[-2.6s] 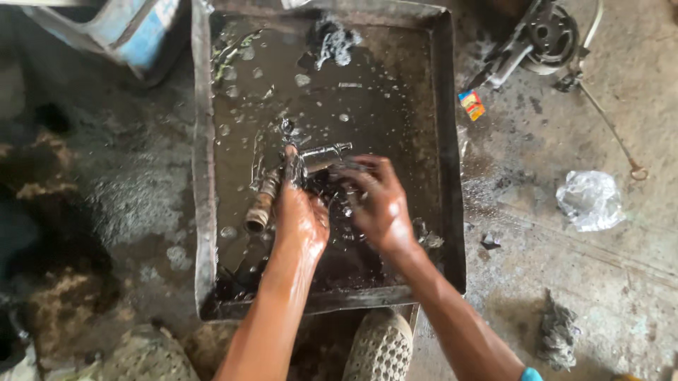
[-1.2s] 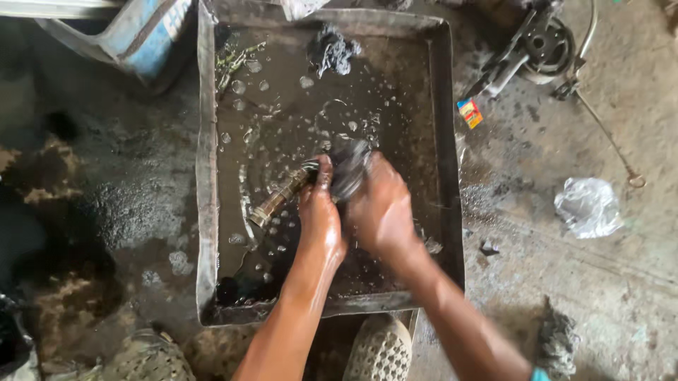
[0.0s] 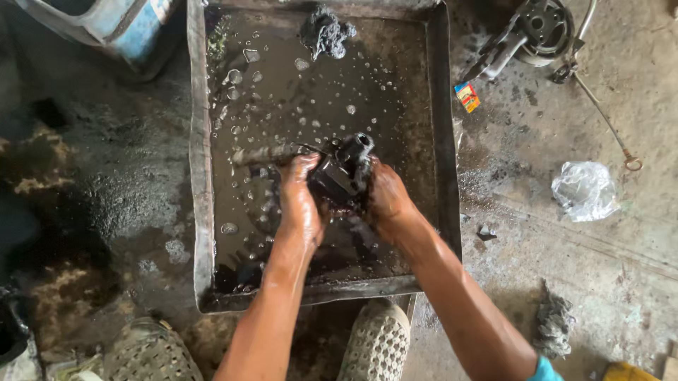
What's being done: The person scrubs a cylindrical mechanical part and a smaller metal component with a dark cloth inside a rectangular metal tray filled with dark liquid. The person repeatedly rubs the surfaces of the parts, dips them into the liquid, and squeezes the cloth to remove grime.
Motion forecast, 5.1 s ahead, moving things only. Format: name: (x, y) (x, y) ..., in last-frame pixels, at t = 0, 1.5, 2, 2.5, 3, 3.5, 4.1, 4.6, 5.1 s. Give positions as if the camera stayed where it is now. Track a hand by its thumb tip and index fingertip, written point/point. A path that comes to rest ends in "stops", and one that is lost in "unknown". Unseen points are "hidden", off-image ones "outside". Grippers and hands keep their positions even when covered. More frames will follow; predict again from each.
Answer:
black metal housing with pipe: (323, 169) (293, 149) (295, 142) (288, 137) (298, 139) (313, 143) (291, 143) (307, 147) (290, 176)
dark scrubbing cloth: (366, 185) (333, 158) (338, 152) (340, 173) (379, 154) (335, 145) (353, 154) (348, 155) (345, 151)
left hand: (302, 154)/(312, 150) (287, 141)/(316, 134) (281, 135)/(311, 131) (273, 133)/(300, 125) (276, 138)/(278, 129) (302, 138)/(309, 147) (259, 136)/(293, 127) (317, 146)/(318, 142) (302, 193)/(285, 171)
right hand: (360, 159)/(341, 160) (327, 151)/(332, 134) (335, 156)/(338, 137) (331, 168)/(338, 159) (377, 165)/(375, 148) (337, 167)/(322, 145) (350, 160)/(347, 139) (349, 162)/(348, 150) (361, 168)/(350, 146)

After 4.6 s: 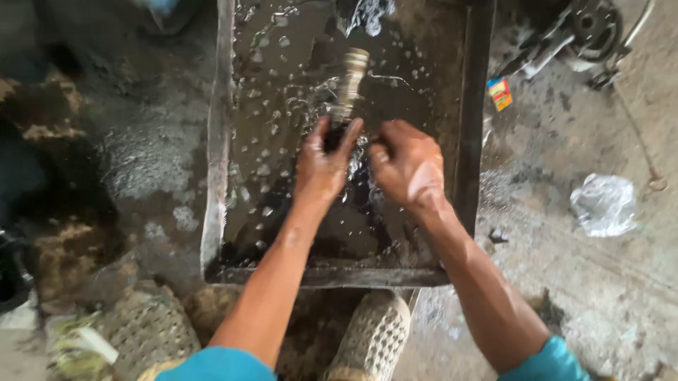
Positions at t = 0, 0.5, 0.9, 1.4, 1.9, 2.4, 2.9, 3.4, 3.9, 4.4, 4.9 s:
black metal housing with pipe: (338, 129) (316, 157) (336, 147) (312, 156) (324, 148) (316, 138) (328, 144) (337, 139) (331, 141) (348, 141) (375, 171)
dark scrubbing cloth: (379, 143) (374, 139) (368, 132) (357, 126) (388, 142) (360, 147) (387, 121) (407, 157) (375, 146) (429, 125) (423, 196)
left hand: (350, 129)/(348, 125) (326, 177)/(311, 151) (371, 142)/(339, 118) (310, 122)/(328, 126) (314, 125)/(323, 126) (345, 115)/(334, 141) (313, 92)/(297, 115) (330, 108)/(325, 111) (334, 119)/(327, 127) (357, 130)/(359, 127) (372, 148)/(381, 149)
right hand: (380, 150)/(380, 137) (388, 158)/(380, 133) (366, 139)/(370, 119) (355, 120)/(363, 119) (387, 171)/(388, 139) (347, 170)/(350, 144) (382, 152)/(385, 121) (392, 175)/(404, 133) (379, 174)/(378, 123) (422, 127)/(421, 117) (415, 204)/(414, 169)

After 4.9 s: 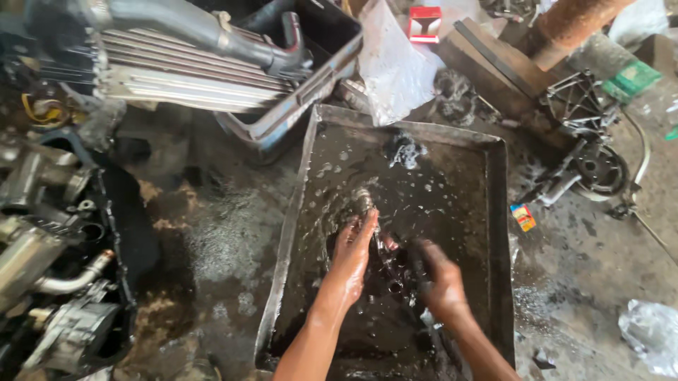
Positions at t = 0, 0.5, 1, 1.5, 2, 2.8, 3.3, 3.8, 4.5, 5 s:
black metal housing with pipe: (376, 235) (348, 203) (354, 224) (365, 203) (359, 206) (387, 207) (355, 196) (343, 221) (364, 201) (373, 203)
dark scrubbing cloth: (421, 259) (361, 186) (431, 194) (372, 242) (430, 204) (421, 182) (422, 190) (375, 213) (416, 212) (411, 181)
left hand: (372, 217)/(380, 218) (340, 201)/(362, 203) (347, 205)/(349, 226) (380, 217)/(377, 195) (372, 212)/(379, 192) (386, 228)/(389, 213) (363, 193)/(362, 178) (326, 180)/(346, 184) (376, 217)/(371, 186) (390, 217)/(396, 191)
right hand: (414, 267)/(410, 235) (349, 200)/(350, 170) (430, 205)/(428, 176) (359, 246)/(371, 207) (448, 181)/(425, 181) (423, 174)/(413, 155) (423, 167)/(415, 166) (367, 253)/(371, 212) (414, 203)/(413, 192) (431, 206)/(423, 166)

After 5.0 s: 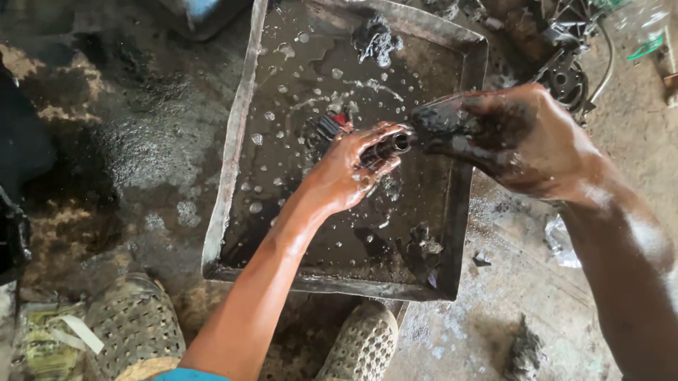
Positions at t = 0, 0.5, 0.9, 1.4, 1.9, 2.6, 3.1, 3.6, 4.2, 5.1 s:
black metal housing with pipe: (377, 149) (381, 147) (352, 126) (333, 150) (350, 127) (376, 135) (369, 114) (370, 119) (360, 74) (346, 97)
dark scrubbing cloth: (450, 125) (455, 121) (407, 144) (377, 164) (424, 165) (435, 108) (456, 92) (416, 164) (411, 148) (375, 166)
left hand: (396, 167)/(406, 137) (353, 119)/(392, 121) (344, 106)/(351, 100) (300, 101)/(321, 105) (364, 120)/(365, 90) (341, 109)/(384, 115) (383, 124)/(386, 83) (350, 64)/(364, 72) (391, 79)/(384, 103) (353, 98)/(329, 87)
right hand: (468, 159)/(473, 106) (462, 134)/(452, 123) (409, 150)/(402, 124) (360, 193)/(361, 171) (433, 148)/(419, 143) (459, 121)/(453, 76) (485, 114)/(459, 85) (420, 132)/(401, 131) (399, 151)/(410, 126) (374, 187)/(364, 171)

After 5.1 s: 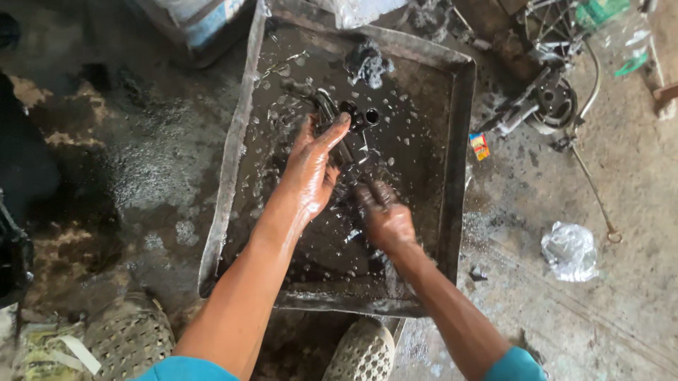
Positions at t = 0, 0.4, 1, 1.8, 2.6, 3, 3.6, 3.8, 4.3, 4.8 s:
black metal housing with pipe: (337, 122) (365, 129) (369, 140) (367, 143) (373, 115) (409, 106) (481, 96) (423, 105) (324, 137) (335, 152)
dark scrubbing cloth: (369, 185) (464, 166) (452, 129) (449, 127) (408, 198) (404, 197) (401, 201) (398, 187) (371, 186) (379, 147)
left hand: (344, 124)/(321, 112) (342, 110)/(371, 128) (376, 140)/(356, 129) (374, 145)/(373, 128) (375, 116)/(374, 110) (416, 123)/(411, 79) (467, 152)/(476, 63) (429, 128)/(404, 65) (292, 112)/(331, 129) (335, 152)/(345, 145)
right hand: (368, 205)/(358, 190) (481, 148)/(458, 141) (471, 152)/(439, 120) (453, 131)/(441, 115) (401, 191)/(398, 182) (400, 198)/(396, 186) (395, 199)/(394, 188) (388, 186)/(397, 167) (365, 222)/(367, 182) (376, 154)/(381, 125)

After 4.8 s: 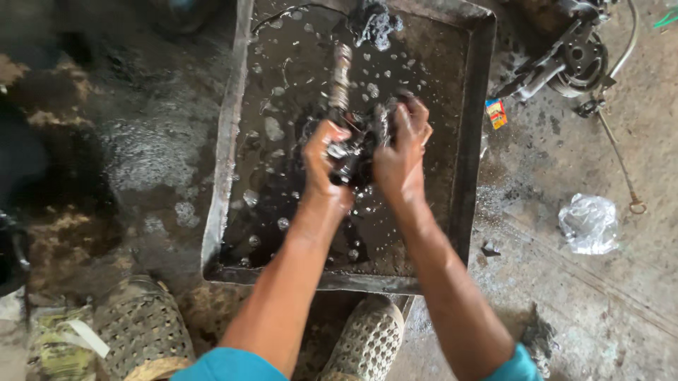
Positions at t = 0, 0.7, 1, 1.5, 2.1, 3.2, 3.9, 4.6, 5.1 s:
black metal housing with pipe: (339, 127) (332, 122) (333, 124) (340, 121) (363, 131) (363, 121) (363, 147) (352, 120) (341, 134)
dark scrubbing cloth: (388, 122) (356, 138) (346, 143) (354, 146) (386, 149) (384, 158) (390, 152) (412, 153) (388, 149)
left hand: (339, 128)/(350, 119) (335, 123)/(343, 120) (324, 118)/(332, 116) (341, 124)/(346, 118) (344, 114)/(368, 132) (366, 105)/(367, 123) (367, 126)/(351, 110) (350, 107)/(356, 112) (371, 129)/(374, 129)
right hand: (384, 130)/(390, 96) (363, 143)/(363, 103) (369, 147)/(357, 121) (367, 122)/(355, 104) (401, 103)/(380, 118) (383, 162)/(372, 132) (393, 178)/(377, 148) (402, 156)/(409, 129) (387, 145)/(388, 137)

